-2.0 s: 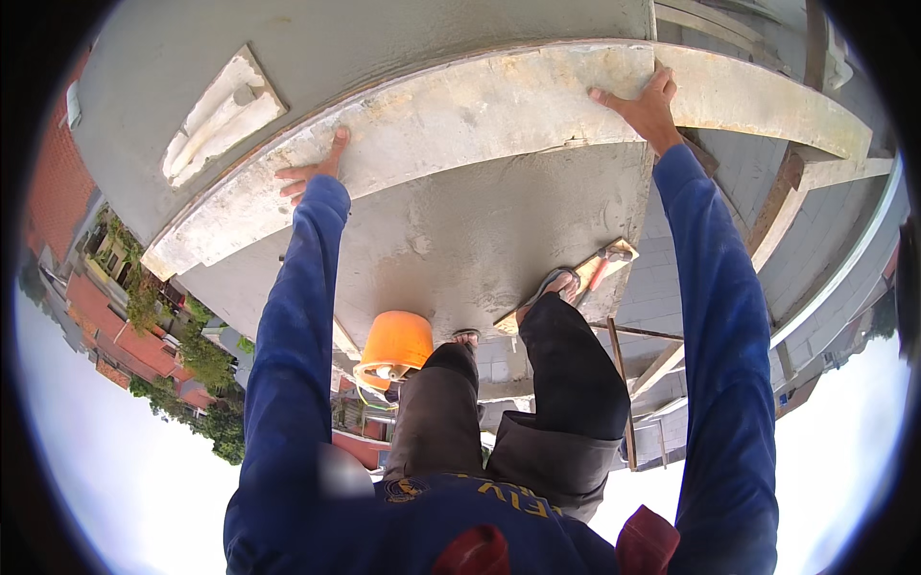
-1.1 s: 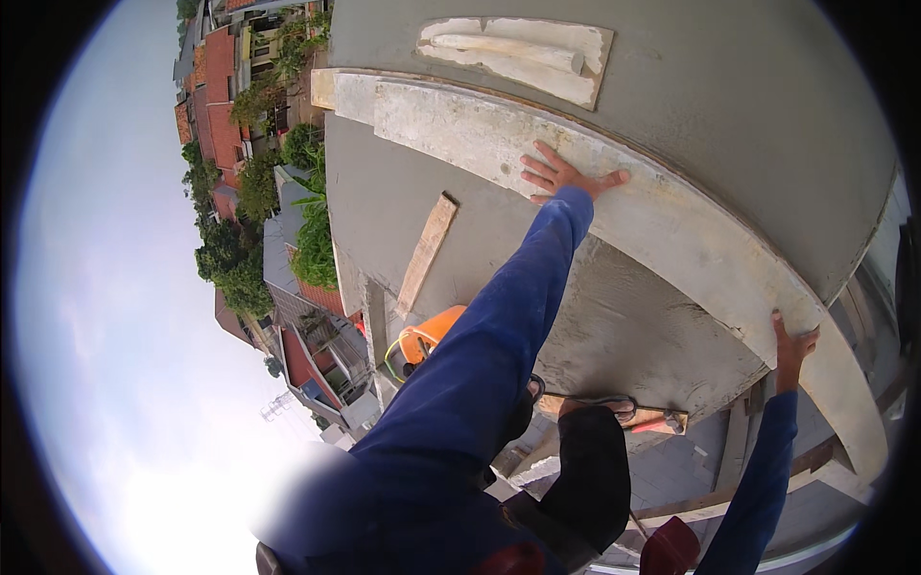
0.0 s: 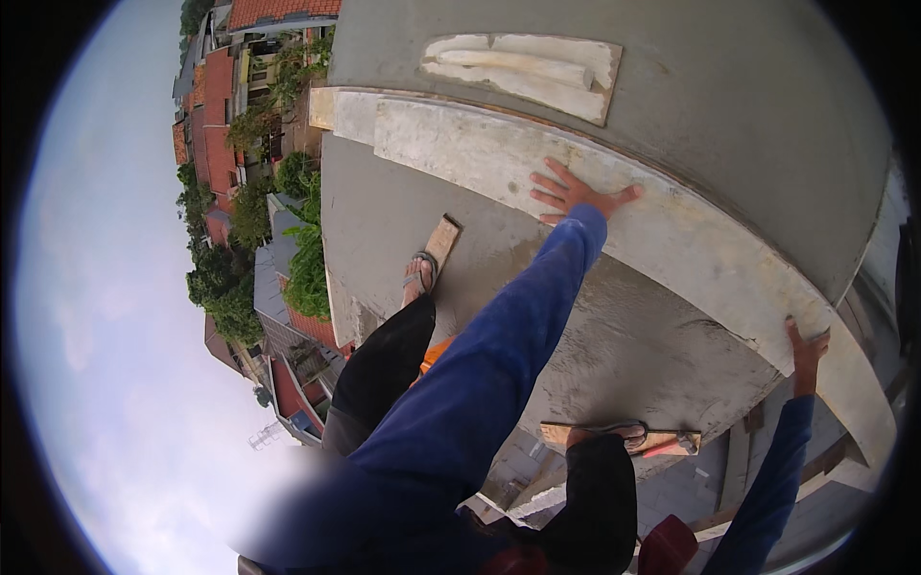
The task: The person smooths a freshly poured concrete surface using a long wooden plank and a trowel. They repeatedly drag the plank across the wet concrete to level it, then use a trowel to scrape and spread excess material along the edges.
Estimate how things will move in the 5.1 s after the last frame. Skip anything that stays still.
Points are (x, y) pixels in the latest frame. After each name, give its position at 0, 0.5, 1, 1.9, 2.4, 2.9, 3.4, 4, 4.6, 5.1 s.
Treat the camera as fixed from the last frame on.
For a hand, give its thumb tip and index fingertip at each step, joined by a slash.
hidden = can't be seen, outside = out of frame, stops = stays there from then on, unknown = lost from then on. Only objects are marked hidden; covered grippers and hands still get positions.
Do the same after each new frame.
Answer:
white concrete float: (524, 70) (524, 70) (524, 70) (740, 35) (668, 333) (616, 335) stops
shorter whitish plank: (633, 213) (633, 213) (633, 213) (633, 213) (633, 213) (633, 213) (633, 213) (633, 213) (657, 187) (648, 179)
left hand: (639, 191)/(543, 162) (561, 149)/(493, 194) (571, 152)/(504, 199) (572, 155)/(501, 198) (553, 156)/(508, 209) (562, 135)/(549, 181) (570, 136)/(515, 179) (521, 142)/(542, 154) (519, 134)/(535, 137) (519, 136)/(538, 141)
right hand: (790, 321)/(826, 324) (796, 321)/(831, 324) (739, 175)/(789, 154) (745, 57)/(774, 75) (676, 407)/(706, 394) (629, 374)/(647, 353) (660, 215)/(695, 173) (686, 206)/(734, 188) (781, 310)/(776, 307) (786, 311)/(775, 313)

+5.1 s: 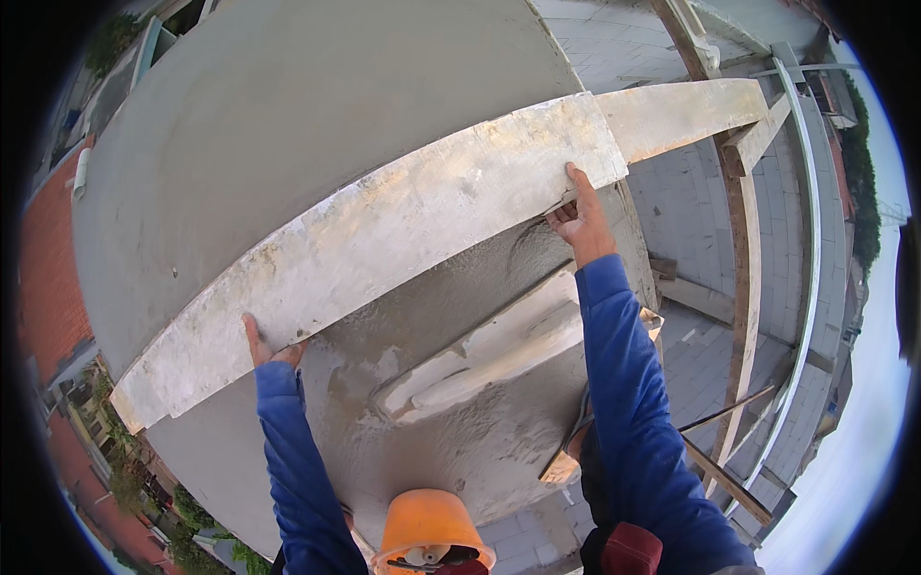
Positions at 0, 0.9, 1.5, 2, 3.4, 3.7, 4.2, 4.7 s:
shorter whitish plank: (374, 237) (332, 248) (329, 198) (354, 176) (306, 189) (292, 206) stops
long pale plank with tan ends: (676, 114) (137, 411) (138, 388) (649, 152) (125, 338) stops
left hand: (247, 313)/(269, 303) (248, 293)/(264, 286) (227, 250)/(235, 251) (222, 241)/(229, 251) (238, 231)/(248, 252) (246, 235)/(231, 285) (259, 232)/(192, 244) (261, 241)/(195, 243)
right hand: (571, 165)/(569, 184) (584, 157)/(578, 163) (557, 161)/(552, 159) (541, 148)/(539, 157) (356, 148)/(371, 94) (363, 156)/(371, 109) stops

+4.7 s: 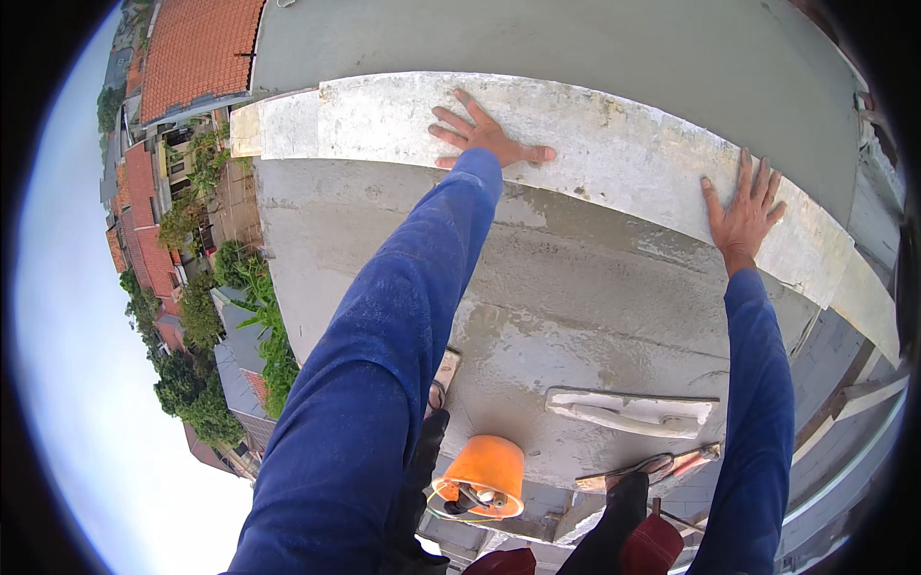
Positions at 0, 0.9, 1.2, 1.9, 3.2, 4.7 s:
shorter whitish plank: (590, 144) (590, 144) (622, 144) (602, 188) (473, 233) (473, 233)
left hand: (551, 153)/(457, 95) (518, 117)/(478, 82) (508, 111)/(482, 115) (453, 210)/(461, 201) (476, 172)/(425, 148) (449, 139)/(389, 109)
right hand: (706, 180)/(744, 149) (702, 169)/(745, 110) (697, 165)/(741, 114) (675, 143)/(719, 120) (685, 163)/(732, 127) (693, 192)/(737, 148)

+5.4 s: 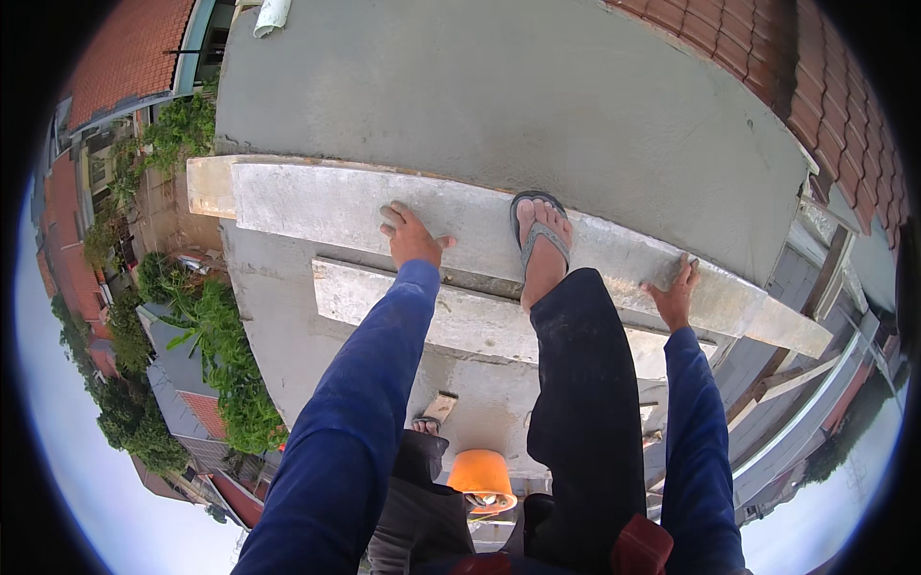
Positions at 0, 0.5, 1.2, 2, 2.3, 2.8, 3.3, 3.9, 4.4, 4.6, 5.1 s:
orange tool bucket: (481, 482) (481, 482) (481, 482) (481, 482) (481, 482) (481, 482) (481, 482) (495, 475) (478, 486) (429, 494) (261, 400)
metal pincers: hidden hidden hidden hidden hidden hidden (472, 504) hidden hidden hidden (254, 414)
left hand: (451, 241)/(391, 204) (461, 246)/(405, 209) (394, 296)/(345, 293) (381, 309)/(354, 292) (378, 302)/(358, 290) (370, 282)/(350, 280) (463, 464)/(468, 463) (460, 501)/(477, 508) (458, 544)/(469, 537) (404, 563)/(415, 556) (252, 474)/(264, 472)
right hand: (644, 286)/(687, 253) (648, 291)/(688, 257) (388, 239)/(354, 213) (393, 234)/(364, 210) (405, 230)/(377, 204) (405, 200)/(362, 190) (385, 184)/(347, 202) (370, 193)/(336, 207) (360, 201)/(332, 207) (364, 208)/(334, 211) (391, 185)/(355, 192)

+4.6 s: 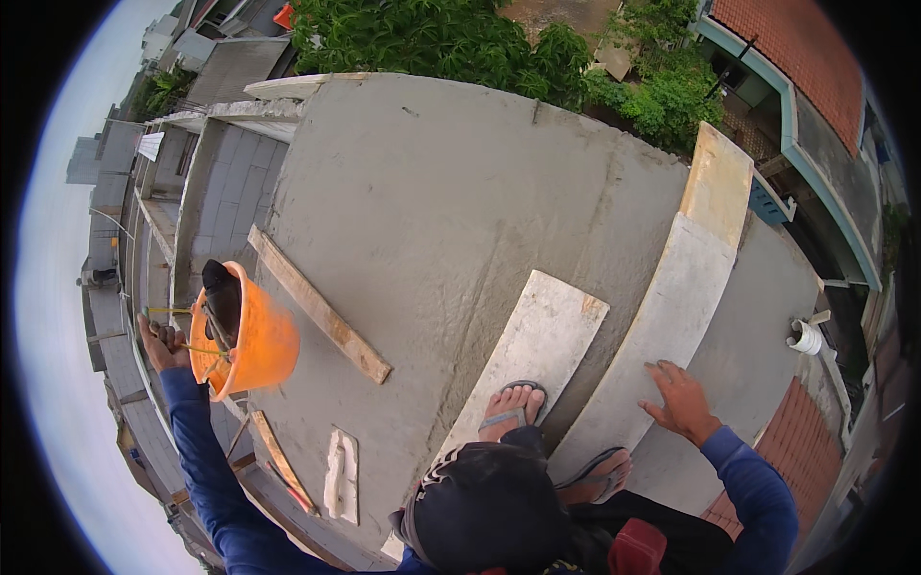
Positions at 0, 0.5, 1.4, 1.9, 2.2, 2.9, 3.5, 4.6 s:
orange tool bucket: (243, 333) (434, 130) (497, 113) stops
metal pincers: hidden (418, 115) (509, 125) (509, 125) (509, 125) (483, 113) (451, 109) (777, 416)
left hand: (139, 313)/(154, 327) (291, 75)/(294, 109) (473, 338)/(456, 319) (450, 388)/(448, 388) (444, 303)/(433, 282) (529, 146)/(530, 144) (418, 111)/(427, 98) (707, 317)/(710, 270)
right hand: (642, 408)/(649, 367) (644, 426)/(650, 381) (657, 401)/(655, 371) (642, 406)/(647, 376) (649, 406)/(652, 378) (654, 441)/(671, 414) (659, 396)/(671, 369) (774, 413)/(771, 411)

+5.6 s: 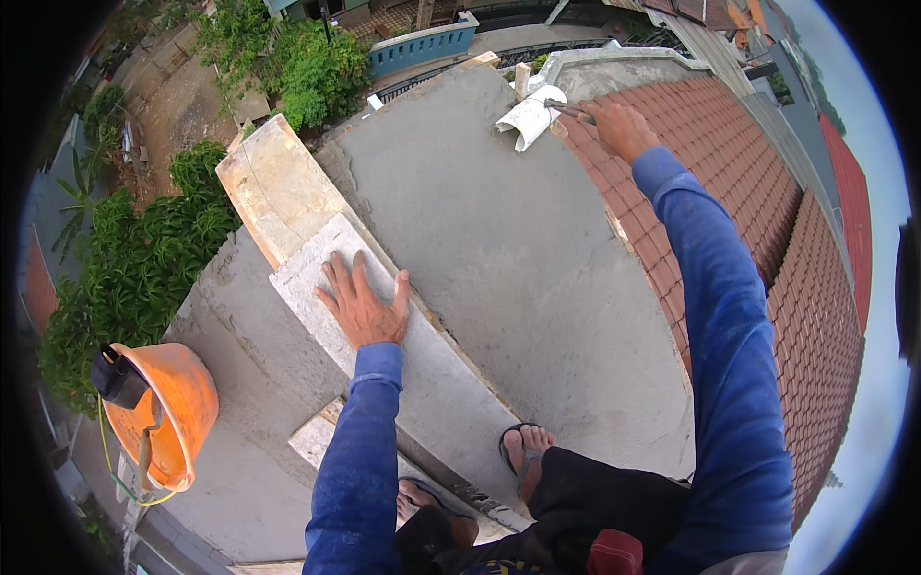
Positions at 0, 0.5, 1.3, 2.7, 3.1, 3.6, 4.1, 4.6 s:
metal pincers: (576, 114) (571, 107) (579, 120) (580, 142) (585, 131) (582, 131) (591, 142) (603, 133)
right hand: (591, 120)/(589, 112) (601, 117)/(585, 103) (602, 135)/(593, 121) (596, 160)/(594, 144) (586, 137)/(597, 122) (585, 136)/(599, 134) (590, 151)/(592, 155) (606, 134)/(610, 133)

